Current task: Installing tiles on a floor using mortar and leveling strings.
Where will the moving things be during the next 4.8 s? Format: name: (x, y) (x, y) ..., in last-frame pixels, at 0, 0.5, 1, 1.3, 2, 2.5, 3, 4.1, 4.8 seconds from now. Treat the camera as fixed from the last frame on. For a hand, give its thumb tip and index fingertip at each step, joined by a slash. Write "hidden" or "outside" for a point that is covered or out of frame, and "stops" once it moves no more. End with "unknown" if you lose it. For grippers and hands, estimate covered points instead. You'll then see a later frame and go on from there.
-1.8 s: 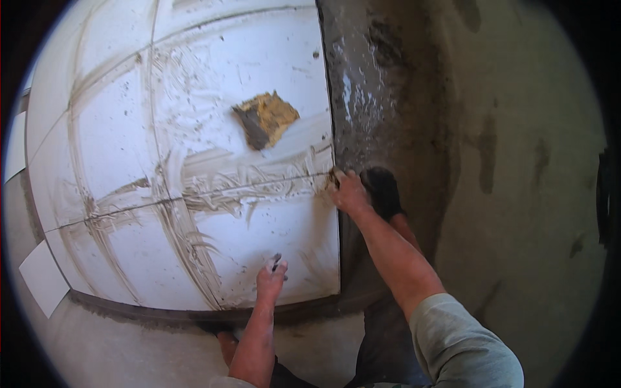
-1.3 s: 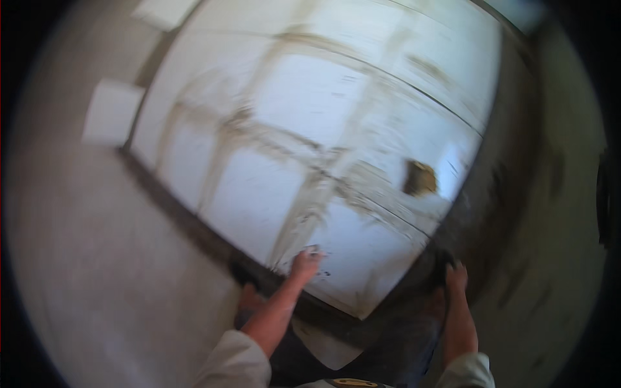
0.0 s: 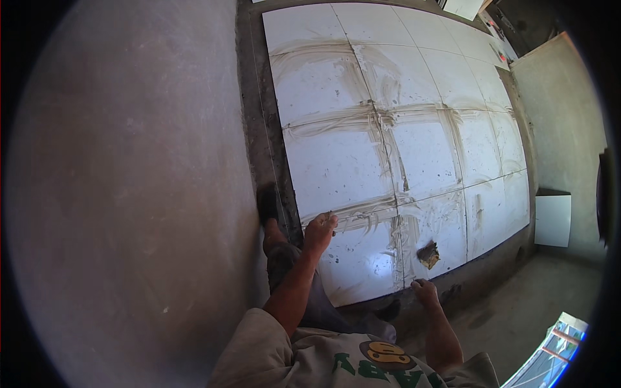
left hand: (334, 216)/(335, 218) (423, 207)/(414, 204) (486, 330)/(483, 319) (488, 329)/(484, 318) (297, 345)/(291, 341) (295, 325)/(290, 325) (295, 309)/(289, 309) (289, 277)/(285, 274) (289, 290)/(285, 285)
right hand: (413, 283)/(415, 282) (441, 297)/(441, 290) (478, 361)/(474, 359) (444, 365)/(440, 364) (439, 377)/(438, 377) (386, 356)/(388, 357) (353, 345)/(357, 345) (329, 258)/(329, 252) (300, 231)/(302, 217)

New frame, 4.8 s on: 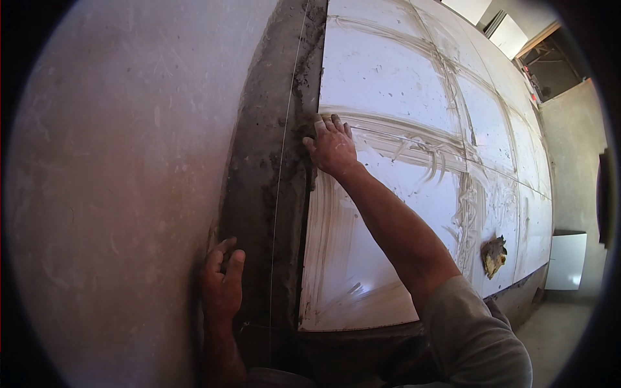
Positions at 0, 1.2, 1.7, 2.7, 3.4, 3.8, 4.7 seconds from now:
right hand: (305, 139)/(319, 117) (301, 145)/(316, 121) (290, 152)/(305, 145) (296, 158)/(310, 154) (304, 141)/(317, 118) (303, 141)/(315, 119) (300, 134)/(314, 119)

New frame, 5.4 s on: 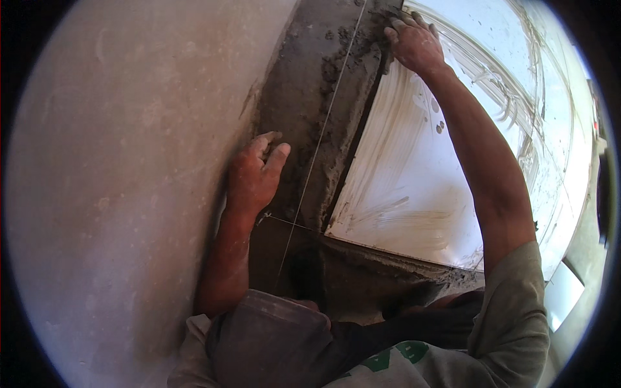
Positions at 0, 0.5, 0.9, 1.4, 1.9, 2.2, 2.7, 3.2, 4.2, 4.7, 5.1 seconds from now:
left hand: (286, 146)/(276, 137) (281, 150)/(273, 138) (283, 150)/(276, 138) (282, 156)/(276, 143) (283, 162)/(276, 147) stops
right hand: (388, 30)/(397, 18) (407, 45)/(396, 26) (403, 38)/(395, 33) (380, 26)/(396, 34) (376, 24)/(396, 37) (376, 23)/(396, 37) (376, 29)/(391, 40) (377, 41)/(382, 30) (370, 49)/(377, 49) (365, 47)/(382, 55) (370, 46)/(388, 57)

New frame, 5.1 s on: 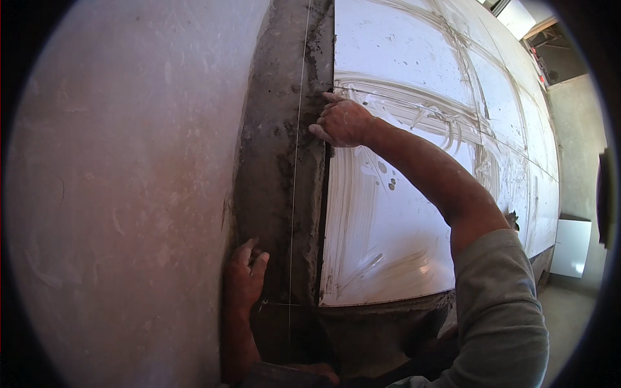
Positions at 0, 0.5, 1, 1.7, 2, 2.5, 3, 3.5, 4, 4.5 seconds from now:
left hand: (264, 256)/(254, 242) (265, 258)/(255, 244) (265, 259)/(255, 245) (267, 257)/(254, 245) (263, 253)/(250, 243) (269, 300)/(254, 303) (261, 305)/(251, 315) (263, 303)/(256, 316) stops
right hand: (313, 129)/(331, 131) (312, 124)/(334, 132) (315, 130)/(332, 134) (319, 88)/(326, 88) (318, 114)/(323, 106) (314, 217)/(317, 206) (324, 238)/(323, 227) (332, 242)/(331, 232) (335, 243)/(333, 235) (333, 250)/(330, 242)

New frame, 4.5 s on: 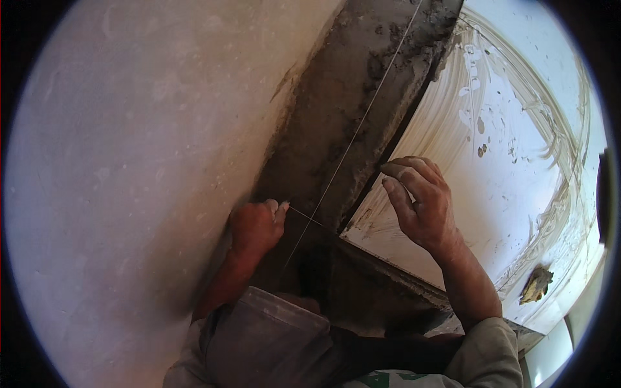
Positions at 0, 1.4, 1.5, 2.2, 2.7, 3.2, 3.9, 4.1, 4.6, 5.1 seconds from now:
metal nail tied to string: (281, 208) (292, 174) (285, 159) hidden hidden hidden hidden hidden hidden hidden
thin white leveling string: (307, 216) (315, 195) (326, 191) hidden hidden hidden hidden hidden hidden (545, 327)
left hand: (285, 206)/(271, 218) (273, 175)/(256, 193) (268, 164)/(249, 183) unknown
right hand: (391, 182)/(390, 172) (360, 92)/(365, 65) (419, 88)/(424, 61) outside outside outside unknown

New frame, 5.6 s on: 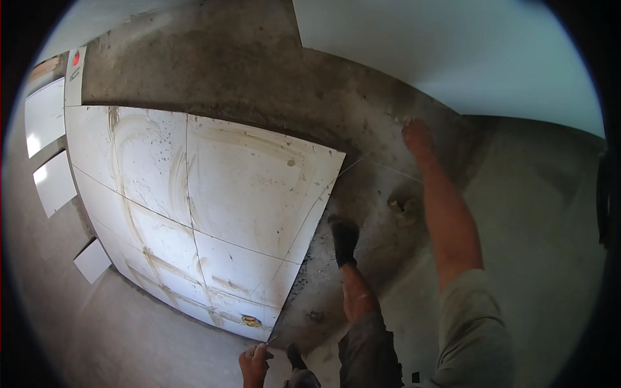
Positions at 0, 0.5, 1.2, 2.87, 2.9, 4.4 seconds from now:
metal nail tied to string: (397, 120) (486, 161) hidden hidden hidden hidden
thin white leveling string: (325, 189) (365, 272) hidden hidden hidden hidden
left hand: (262, 346)/(270, 358) (144, 374)/(155, 374) unknown
right hand: (405, 127)/(411, 132) (495, 208)/(473, 193) unknown

